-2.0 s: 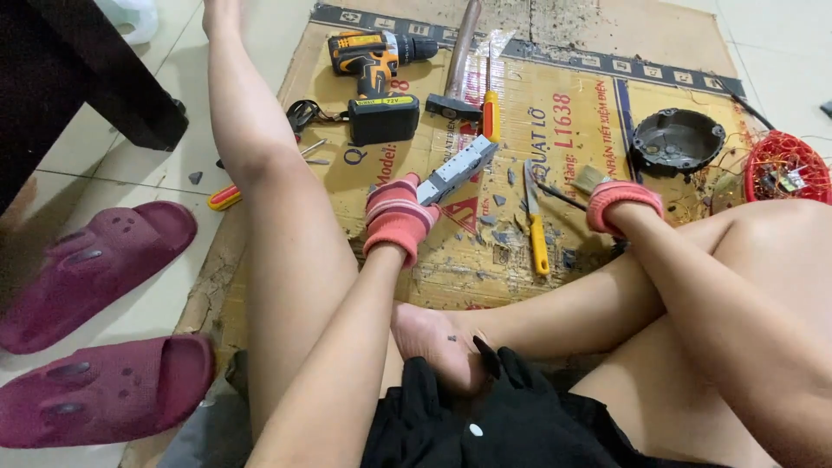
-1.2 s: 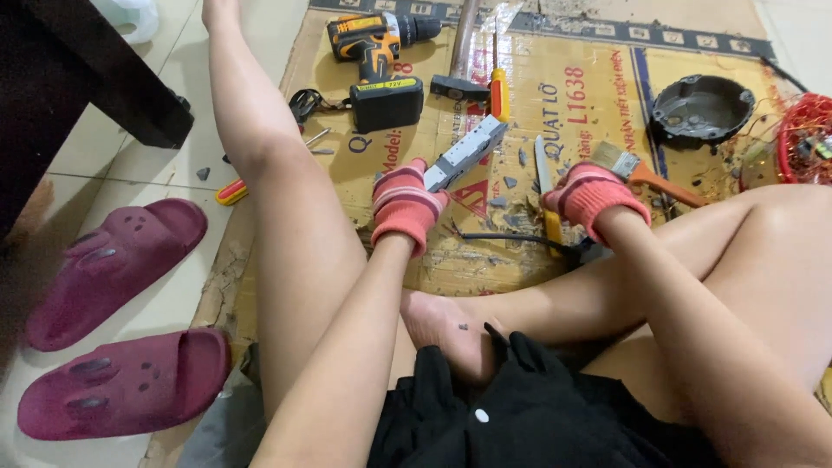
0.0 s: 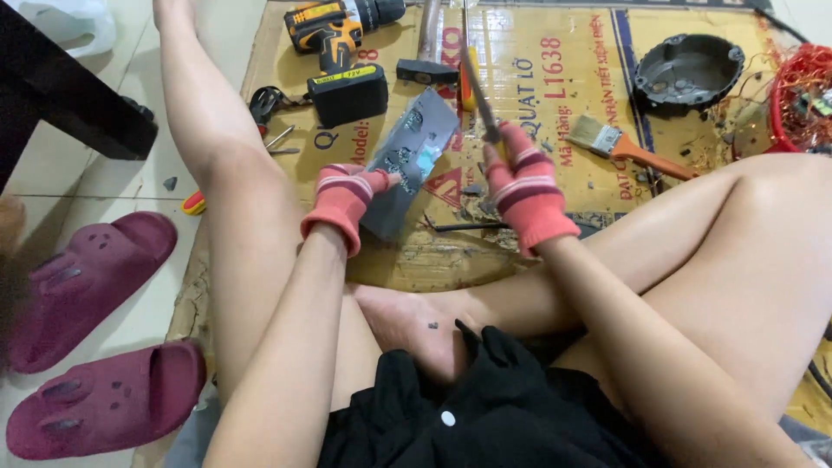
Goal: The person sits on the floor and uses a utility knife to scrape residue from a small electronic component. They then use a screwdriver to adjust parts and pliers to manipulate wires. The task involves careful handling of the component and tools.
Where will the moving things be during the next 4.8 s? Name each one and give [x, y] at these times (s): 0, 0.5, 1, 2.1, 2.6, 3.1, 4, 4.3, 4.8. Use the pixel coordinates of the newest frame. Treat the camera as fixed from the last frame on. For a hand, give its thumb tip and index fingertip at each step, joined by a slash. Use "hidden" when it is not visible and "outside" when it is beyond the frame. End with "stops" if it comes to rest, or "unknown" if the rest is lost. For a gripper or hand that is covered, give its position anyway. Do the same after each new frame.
grey electronic power supply module: [410, 159] [423, 160] [430, 164] [426, 174] [427, 172] [433, 174] stops
knife with yellow handle: [491, 130] [492, 140] [485, 148] [452, 165] [464, 166] [463, 169] [468, 163] [461, 168] [467, 166]
left hand: [391, 176]/[371, 169] [399, 195]/[383, 174] [425, 206]/[396, 166] [424, 214]/[380, 173] [425, 217]/[374, 173] [425, 227]/[393, 177] stops
right hand: [488, 149]/[482, 140] [490, 149]/[486, 151] [486, 156]/[487, 153] [464, 184]/[461, 163] [469, 180]/[472, 170] [465, 183]/[465, 178] [470, 163]/[486, 187] [467, 166]/[479, 185] [471, 167]/[486, 189]

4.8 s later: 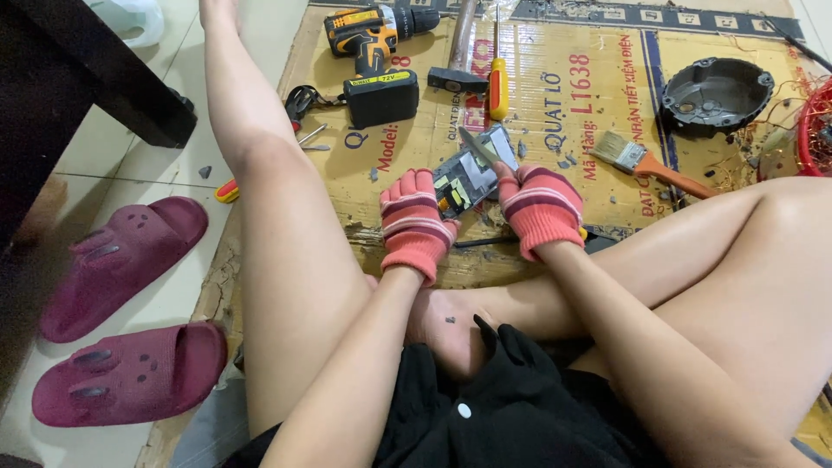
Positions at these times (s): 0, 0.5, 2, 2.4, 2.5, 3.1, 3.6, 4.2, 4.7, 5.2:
knife with yellow handle: [499, 165] [505, 163] [497, 165] [504, 166] [508, 165] [508, 161] [494, 170] [484, 174] [463, 184] [462, 191]
left hand: [456, 223]/[425, 170] [455, 222]/[426, 171] [455, 224]/[425, 171] [456, 224]/[425, 172] [456, 224]/[426, 170] [455, 222]/[426, 168] [455, 221]/[423, 169] [457, 219]/[430, 168] [459, 220]/[409, 152] [453, 220]/[398, 150]
right hand: [502, 167]/[514, 190] [505, 164]/[517, 182] [500, 166]/[511, 187] [505, 165]/[517, 187] [506, 165]/[519, 186] [505, 162]/[517, 183] [498, 172]/[509, 192] [486, 177]/[500, 195] [471, 190]/[480, 202] [467, 196]/[479, 212]

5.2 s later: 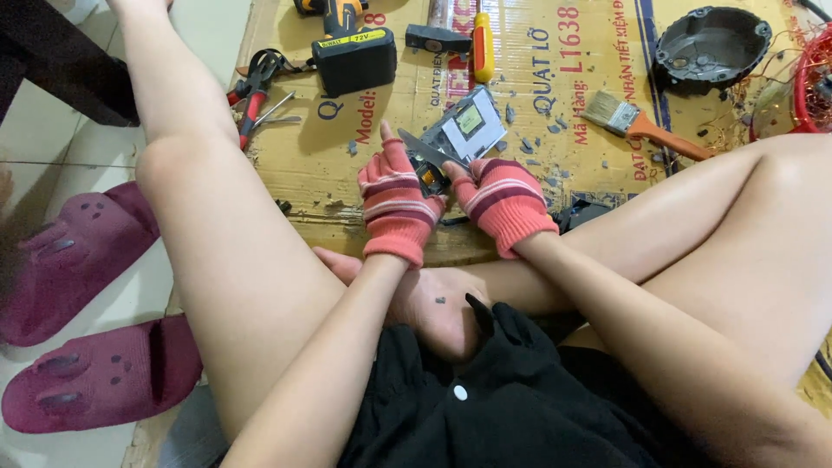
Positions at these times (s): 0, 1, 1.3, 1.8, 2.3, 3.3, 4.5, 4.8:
knife with yellow handle: [451, 165] [461, 154] [460, 155] [440, 174] [455, 153] [443, 176] [432, 166] [448, 147]
left hand: [442, 196]/[380, 122] [445, 198]/[381, 125] [443, 194]/[388, 134] [432, 194]/[378, 147] stops
right hand: [457, 170]/[470, 187] [464, 153]/[477, 180] [465, 159]/[478, 182] [447, 184]/[464, 186] [456, 162]/[478, 168] [447, 168]/[471, 180] [425, 157]/[462, 197] [446, 145]/[478, 159]

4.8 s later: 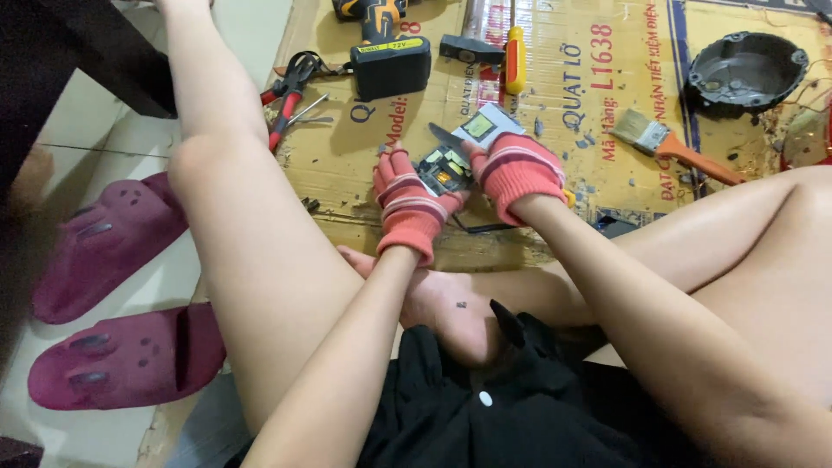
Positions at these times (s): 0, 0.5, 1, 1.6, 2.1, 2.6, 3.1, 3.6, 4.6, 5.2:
knife with yellow handle: [469, 149] [459, 166] [476, 152] [496, 169] [486, 178] [502, 170] [494, 174] [494, 174] [483, 183] [491, 174]
right hand: [468, 147]/[498, 163] [462, 163]/[484, 187] [481, 146]/[496, 178] [495, 175]/[507, 190] [489, 191]/[501, 203] [497, 188]/[503, 199] [501, 190]/[506, 199] [500, 188]/[506, 195] [476, 187]/[493, 197] [484, 189]/[499, 189]

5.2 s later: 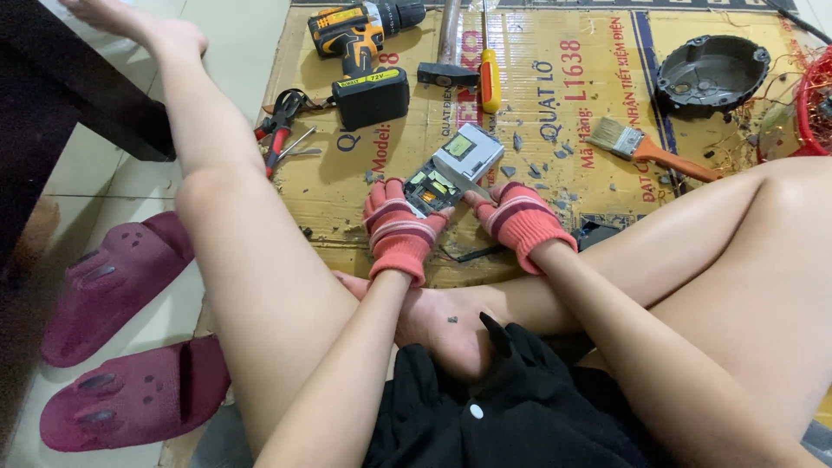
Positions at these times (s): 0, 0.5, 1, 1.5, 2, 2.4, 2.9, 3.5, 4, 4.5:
knife with yellow handle: [476, 191] [476, 189] [470, 196] [469, 191] [468, 196] [476, 193] [486, 179] [492, 174] [483, 178] [475, 187]
right hand: [469, 206]/[485, 204] [463, 199]/[482, 205] [461, 204]/[478, 208] [465, 203]/[479, 202] [460, 202]/[482, 209] [462, 197]/[488, 201] [475, 193]/[492, 199] [482, 186]/[495, 195] [479, 187]/[495, 197] [474, 193]/[488, 194]

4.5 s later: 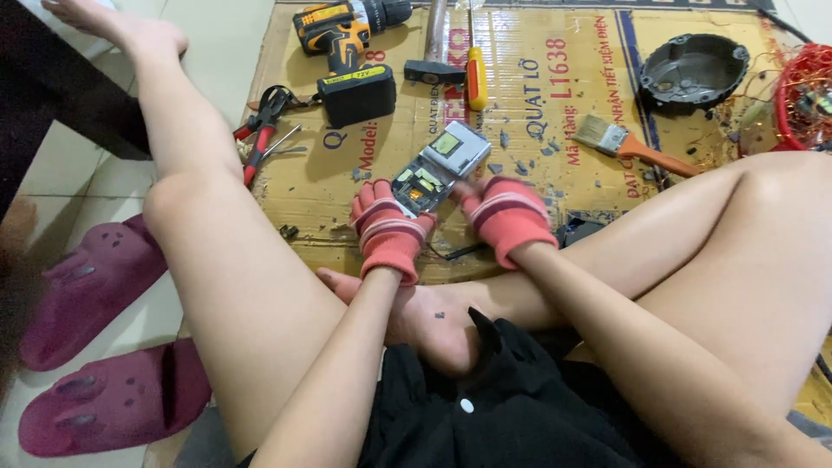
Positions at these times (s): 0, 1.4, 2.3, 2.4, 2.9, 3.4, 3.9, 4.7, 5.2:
knife with yellow handle: [462, 185] [499, 150] [546, 143] stops
yellow and red screwdriver: [282, 140] [282, 140] [282, 140] [282, 140] [282, 140] hidden hidden [223, 180] [234, 182]
left hand: [426, 216]/[386, 183] [395, 188]/[395, 158] [434, 164]/[450, 176] [431, 154]/[444, 161] [297, 166]/[292, 137] [284, 146]/[283, 132] [290, 153]/[282, 147] [317, 127]/[316, 123] [334, 91]/[332, 91]
right hand: [461, 190]/[475, 192] [506, 171]/[503, 161] [512, 161]/[517, 155] [508, 161]/[513, 157] [493, 169]/[492, 167] [495, 172]/[494, 169] [497, 175]/[495, 172] [495, 172]/[492, 176] [489, 172]/[487, 171]

